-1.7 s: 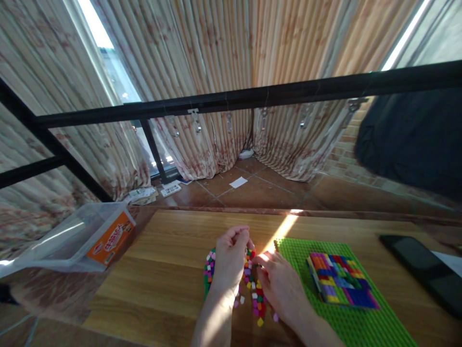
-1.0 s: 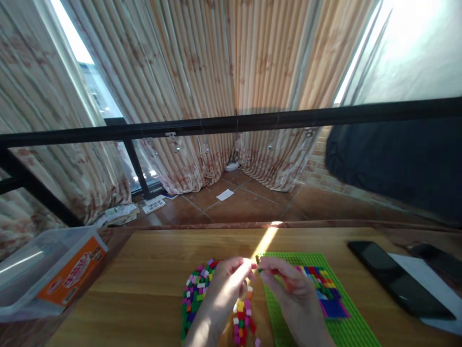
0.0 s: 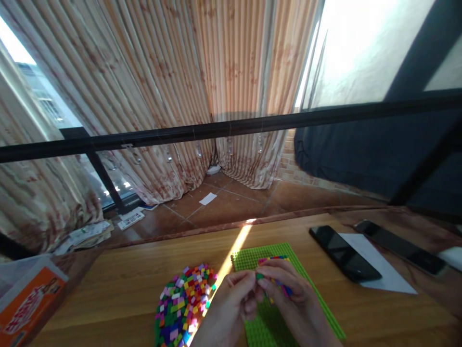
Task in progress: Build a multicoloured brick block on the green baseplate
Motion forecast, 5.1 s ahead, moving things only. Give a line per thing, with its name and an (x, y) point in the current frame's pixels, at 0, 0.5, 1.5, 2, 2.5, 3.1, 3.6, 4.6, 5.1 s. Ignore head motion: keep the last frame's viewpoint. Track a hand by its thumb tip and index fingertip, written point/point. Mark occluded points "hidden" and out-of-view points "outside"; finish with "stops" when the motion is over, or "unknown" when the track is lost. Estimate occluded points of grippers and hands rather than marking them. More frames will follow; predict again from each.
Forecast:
small green brick: (258, 277) (266, 279) (286, 278) (288, 277) (287, 277) hidden hidden hidden hidden
small light pink brick: (230, 342) (230, 342) (230, 342) (230, 342) (230, 342) (230, 342) (231, 341) (283, 271) (278, 273)
left hand: (256, 272)/(260, 290) (268, 276)/(266, 289) (290, 301)/(289, 284) (293, 303)/(293, 284) (289, 301)/(293, 284) (226, 258)/(230, 256) (217, 260)/(220, 254) (268, 291)/(274, 284) (280, 302)/(286, 283)
right hand: (264, 282)/(256, 276) (269, 281)/(259, 279) (290, 280)/(290, 279) (289, 280)/(291, 276) (290, 280)/(291, 274) (246, 318)/(241, 326) (236, 345)/outside (289, 274)/(285, 274) (285, 279)/(277, 276)

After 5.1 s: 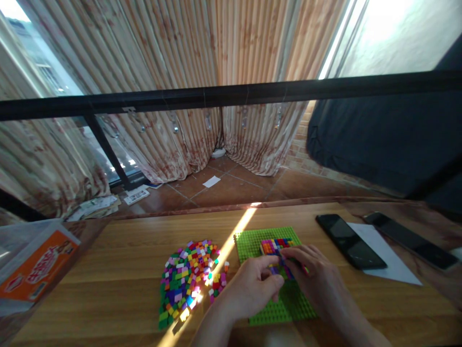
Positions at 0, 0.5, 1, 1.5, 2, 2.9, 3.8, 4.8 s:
small white brick: (227, 264) (227, 264) (227, 264) (227, 264) (227, 264) (227, 264) (229, 258) (281, 258)
left hand: (282, 279)/(289, 263) (289, 282)/(296, 267) (289, 281)/(295, 264) (289, 281)/(289, 257) (289, 281)/(292, 258) (286, 277)/(287, 260) (223, 265)/(229, 265) (281, 260)/(287, 263)
right hand: (287, 259)/(280, 256) (291, 258)/(281, 252) (291, 258)/(280, 251) (295, 253)/(291, 243) (291, 252)/(289, 243) (292, 249)/(291, 242) (293, 245)/(289, 242) (295, 241)/(289, 240)

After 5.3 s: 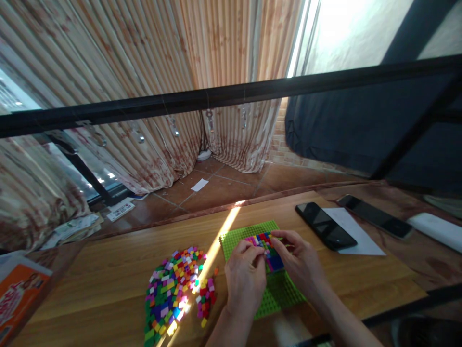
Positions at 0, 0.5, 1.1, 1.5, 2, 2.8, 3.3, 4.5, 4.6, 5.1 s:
small orange-red brick: (216, 272) (216, 272) (216, 272) (216, 272) (219, 268) (224, 262) (247, 264) (268, 254) stops
left hand: (263, 254)/(268, 254) (261, 256)/(265, 252) (261, 256)/(266, 252) (258, 256)/(263, 250) (210, 264)/(215, 260) (225, 262)/(228, 266) (252, 265)/(254, 274) (270, 279)/(273, 258) (270, 280)/(273, 257) (271, 277)/(276, 261)
right hand: (273, 238)/(270, 236) (269, 248)/(268, 236) (269, 249)/(267, 235) (267, 245)/(266, 235) (270, 240)/(269, 237) (273, 240)/(270, 234) (253, 271)/(241, 265) (273, 256)/(270, 251) (274, 255)/(271, 250) (270, 252)/(269, 250)

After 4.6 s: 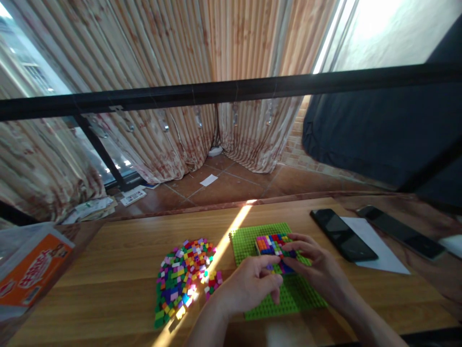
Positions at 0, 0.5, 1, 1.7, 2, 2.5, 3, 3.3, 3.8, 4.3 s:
small crimson brick: hidden hidden hidden hidden hidden hidden (220, 295) (221, 291) (263, 251) (274, 255)
left hand: (281, 280)/(284, 258) (283, 278)/(288, 262) (284, 278)/(289, 263) (284, 276)/(291, 266) (280, 274)/(282, 261) (230, 238)/(234, 234) (227, 238)/(231, 235) (228, 239)/(232, 236) (241, 247)/(244, 241) (272, 270)/(276, 260)
right hand: (286, 256)/(283, 251) (283, 253)/(281, 250) (283, 252)/(281, 250) (283, 252)/(280, 251) (291, 245)/(287, 242) (249, 273)/(241, 272) (224, 302)/(224, 300) (225, 294)/(222, 299) (271, 256)/(264, 250) (281, 259)/(273, 258)

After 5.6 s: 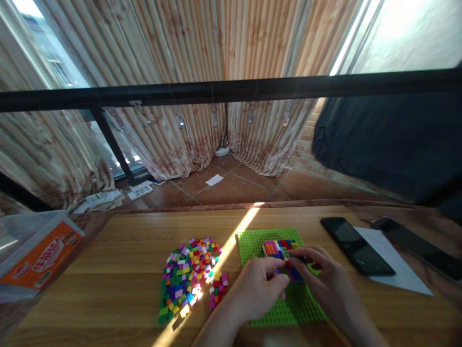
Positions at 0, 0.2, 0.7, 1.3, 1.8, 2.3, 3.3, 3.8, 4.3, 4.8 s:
small magenta brick: hidden hidden hidden hidden (223, 283) (224, 283) (247, 256) (248, 260) (286, 256) (283, 260)
small pink brick: hidden hidden hidden hidden (223, 277) (223, 277) (244, 254) (245, 259) (229, 269) (231, 268)
left hand: (287, 279)/(293, 269) (286, 279)/(295, 274) (287, 279)/(295, 280) (280, 273)/(286, 267) (217, 228)/(217, 225) (216, 233)/(219, 229) (247, 256)/(251, 261) (246, 261)/(249, 272) (228, 271)/(232, 272) (263, 268)/(270, 259)
right hand: (293, 258)/(290, 256) (292, 259)/(290, 256) (291, 258)/(288, 256) (299, 251)/(295, 249) (246, 277)/(237, 276) (229, 285)/(220, 281) (248, 264)/(244, 256) (251, 261)/(243, 262) (291, 257)/(286, 257) (285, 261)/(282, 264)

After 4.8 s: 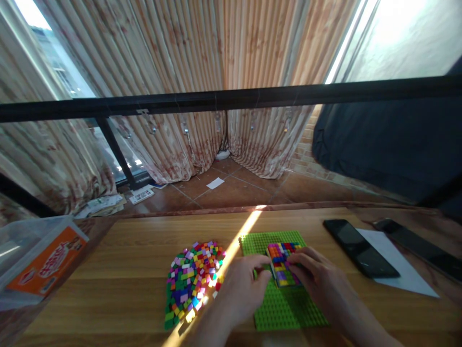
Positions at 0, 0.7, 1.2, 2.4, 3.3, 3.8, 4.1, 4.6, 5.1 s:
small pink brick: (235, 272) (238, 271) (238, 271) (238, 271) (238, 271) (262, 261) (277, 264) (287, 263) (287, 261)
left hand: (268, 271)/(274, 262) (286, 282)/(295, 272) (285, 282)/(292, 276) (285, 286)/(290, 277) (237, 274)/(239, 275) (258, 264)/(267, 267) (277, 271)/(281, 273) (284, 269)/(292, 270) (285, 270)/(287, 251)
right hand: (290, 264)/(286, 267) (290, 263)/(287, 267) (293, 260)/(291, 258) (290, 260)/(290, 259) (294, 252)/(294, 252) (299, 251)/(297, 250) stops

